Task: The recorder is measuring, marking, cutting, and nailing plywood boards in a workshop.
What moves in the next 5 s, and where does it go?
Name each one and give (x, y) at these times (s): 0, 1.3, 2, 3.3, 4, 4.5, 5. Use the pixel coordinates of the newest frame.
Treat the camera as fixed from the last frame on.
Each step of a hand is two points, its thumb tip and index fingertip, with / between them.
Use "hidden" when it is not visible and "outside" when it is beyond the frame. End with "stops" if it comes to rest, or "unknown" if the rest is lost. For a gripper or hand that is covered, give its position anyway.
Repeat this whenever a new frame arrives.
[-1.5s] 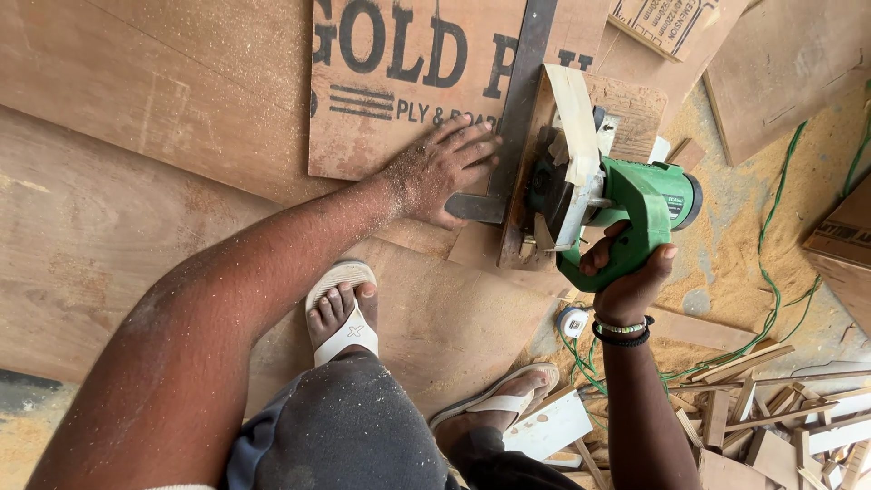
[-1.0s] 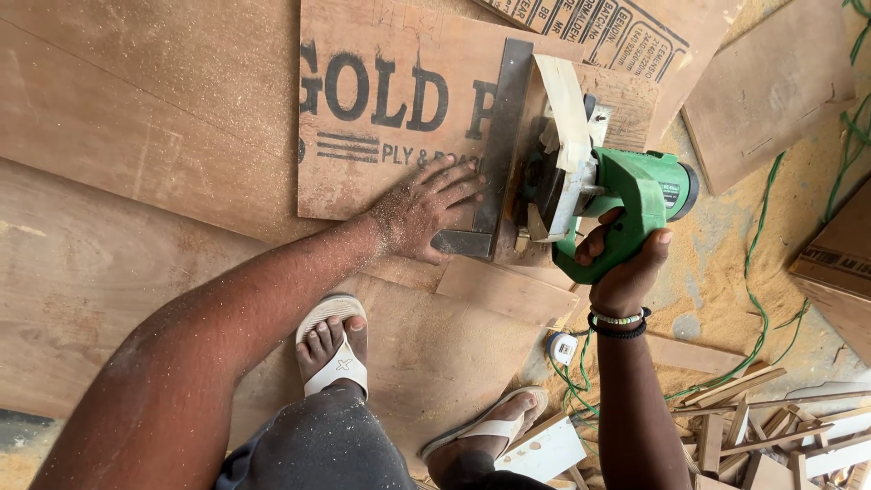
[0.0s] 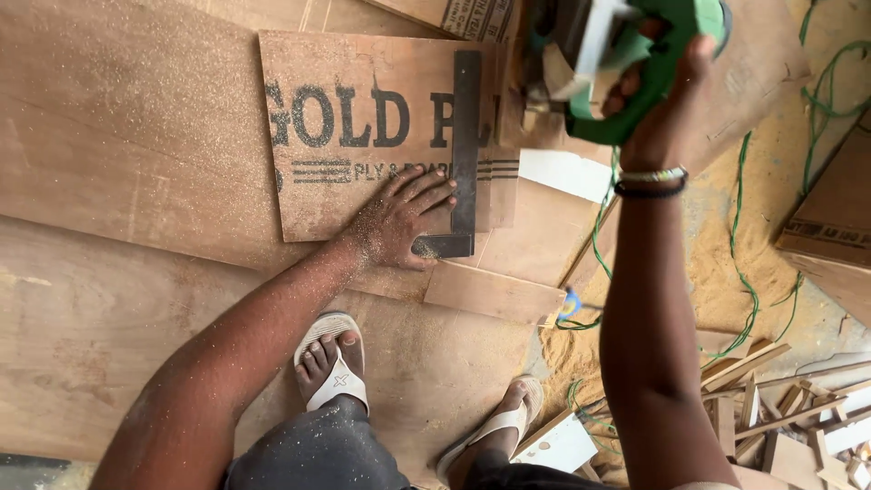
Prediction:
green circular saw: (612, 61) (702, 344) stops
black metal try square: (464, 163) (139, 298) (130, 353) stops
plywood piece printed GOLD PL: (374, 136) (380, 134) (384, 132) (528, 220) (602, 217) (542, 223) (519, 229)
narrow plywood offcut printed U: (505, 184) (505, 184) (548, 151) hidden hidden hidden hidden
left hand: (431, 270)/(453, 202) (220, 356)/(187, 342) (335, 258)/(285, 206) (433, 301)/(444, 262) (485, 294)/(465, 227) (459, 339)/(466, 272) (434, 317)/(451, 262)
right hand: (714, 37)/(647, 34) (713, 430)/(724, 446) (547, 188)/(535, 199) (582, 269)/(594, 299) (746, 205)/(716, 230) (620, 175)/(652, 158) (573, 219)/(602, 219)

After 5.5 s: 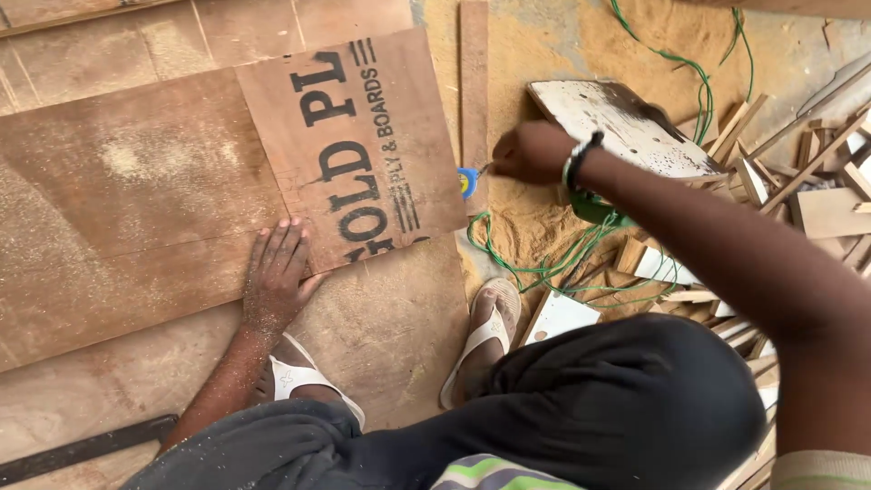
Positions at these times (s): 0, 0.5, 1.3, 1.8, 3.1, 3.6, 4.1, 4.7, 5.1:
black metal try square: (102, 444) (102, 444) (102, 444) (102, 444) (125, 441) (137, 430) stops
plywood piece printed GOLD PL: (354, 150) (355, 163) (370, 158) (374, 158) (369, 127) (369, 127) hidden hidden hidden
left hand: (329, 281)/(306, 232) (331, 287)/(307, 242) (270, 135)/(241, 84) (272, 137)/(234, 93) (204, 460)/(173, 474) outside outside outside unknown
right hand: (491, 169)/(511, 169) (463, 251)/(464, 213) (459, 239)/(467, 228) (460, 244)/(470, 226) unknown

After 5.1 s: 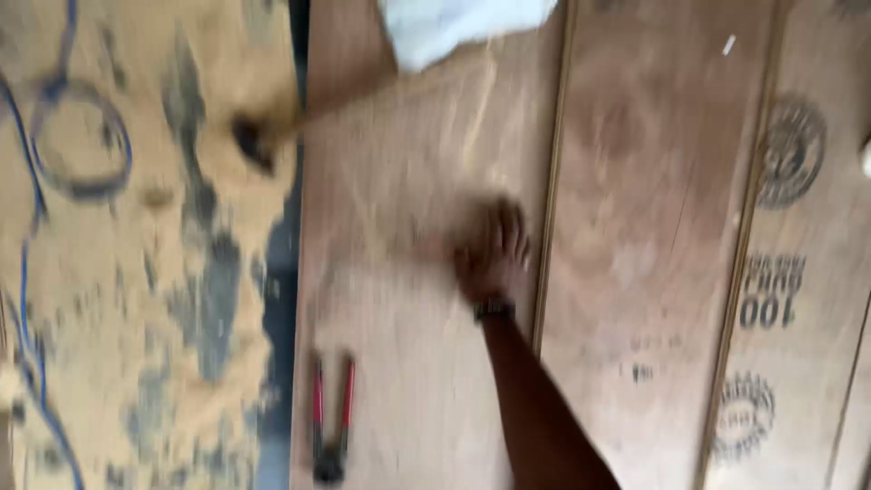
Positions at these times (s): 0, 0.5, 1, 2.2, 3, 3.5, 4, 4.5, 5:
wooden-handled hammer: (340, 102) (358, 114) (367, 108) (362, 109) (368, 109) (324, 207) outside outside outside
small bunch of nails: hidden hidden outside outside (758, 355) (689, 479) outside outside outside
right hand: (461, 232)/(498, 194) (464, 238)/(497, 202) outside outside (735, 228)/(713, 252) (586, 422)/(578, 428) outside outside outside

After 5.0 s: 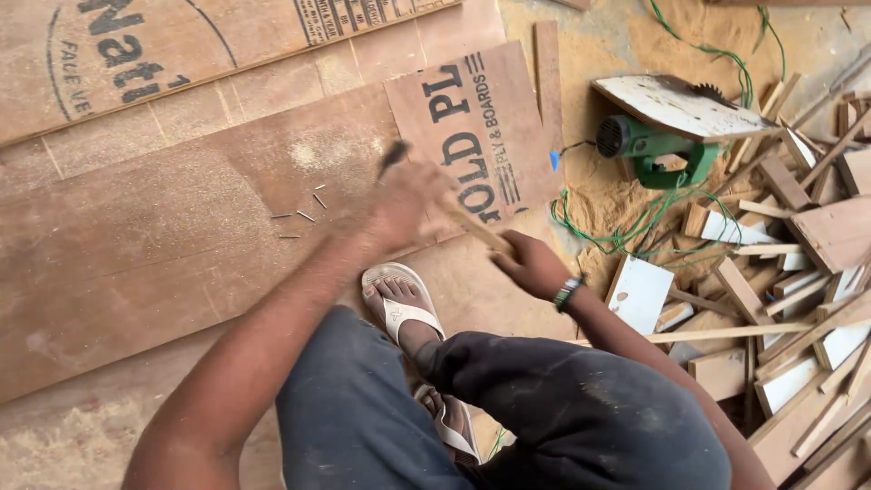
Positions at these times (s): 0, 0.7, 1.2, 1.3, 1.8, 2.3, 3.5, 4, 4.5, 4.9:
wooden-handled hammer: (456, 215) (617, 265) (559, 270) (546, 275) (523, 275) (543, 280) (552, 284) (509, 272) (493, 282) (503, 276)
steel nail: hidden hidden hidden hidden hidden (310, 207) (461, 217) stops
left hand: (434, 220)/(439, 186) (337, 216)/(312, 162) (336, 216)/(312, 166) (333, 216)/(311, 169) (321, 205)/(317, 199) (316, 217)/(302, 215) (461, 223)/(460, 215) (460, 230)/(456, 224) stops
right hand: (493, 260)/(500, 251) (681, 282)/(670, 258) (604, 267)/(590, 259) (594, 277)/(586, 268) (561, 288)/(568, 281) (576, 288)/(583, 279) (588, 319)/(588, 305) (517, 321)/(515, 312) stops

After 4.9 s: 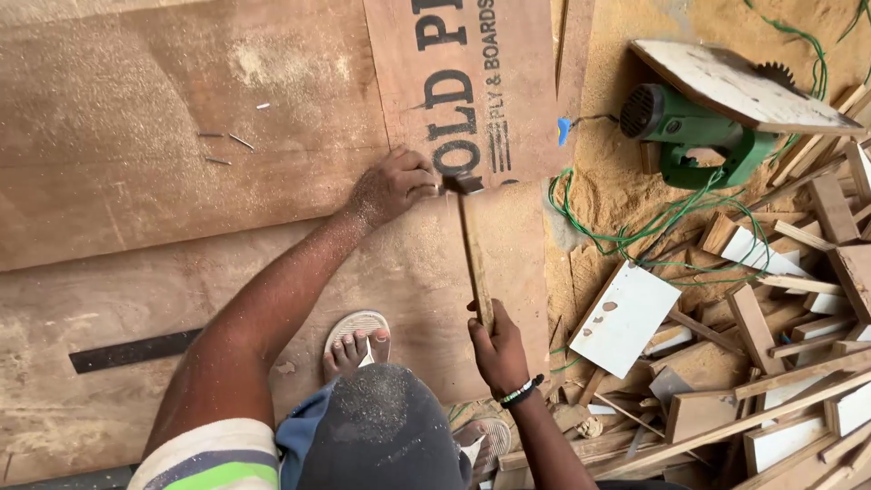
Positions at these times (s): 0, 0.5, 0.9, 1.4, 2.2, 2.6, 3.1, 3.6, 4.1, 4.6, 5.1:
wooden-handled hammer: (475, 261) (482, 268) (516, 280) (463, 259) (467, 259) (482, 258) (503, 256) (494, 253) (580, 238) (582, 159) (583, 270)
left hand: (437, 200)/(427, 187) (425, 202)/(398, 137) (419, 197)/(397, 136) (424, 201)/(398, 137) (425, 196)/(398, 134) (425, 202)/(399, 139) (421, 198)/(395, 136) (424, 196)/(397, 136) (424, 207)/(395, 145) (427, 208)/(399, 146) (303, 167)/(294, 133)
right hand: (474, 321)/(474, 310) (471, 325)/(474, 316) (477, 315)/(475, 319) (464, 310)/(467, 314) (472, 311)/(476, 310) (480, 304)/(481, 309) (488, 325)/(491, 320) (485, 303)/(494, 302) (570, 259)/(546, 256) (585, 169)/(563, 186) (590, 299)/(572, 303)

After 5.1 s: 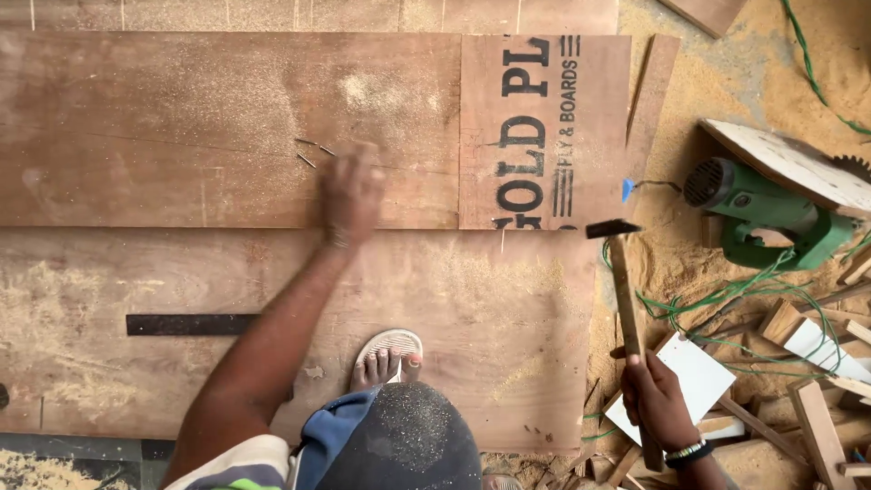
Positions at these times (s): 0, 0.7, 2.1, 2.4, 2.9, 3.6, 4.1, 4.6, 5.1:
wooden-handled hammer: (629, 327) (648, 365) (636, 298) (614, 302) (614, 319) (560, 296) (666, 282) (721, 344) (603, 294)
steel nail: hidden (558, 229) (601, 212) stops
left hand: (374, 180)/(374, 148) (540, 217)/(542, 214) (590, 223)/(583, 212) (589, 225)/(584, 214) (577, 244)/(577, 195) (567, 224)/(567, 152) (572, 228)/(566, 156) (568, 230)/(563, 161) (563, 227)/(564, 161)
right hand: (634, 357)/(613, 359) (648, 404)/(632, 404) (583, 361)/(590, 342) (583, 362)/(583, 346) (580, 372)/(578, 357) (552, 347)/(554, 336) (607, 344)/(607, 335) (622, 352)/(624, 342) (578, 345)/(576, 344)

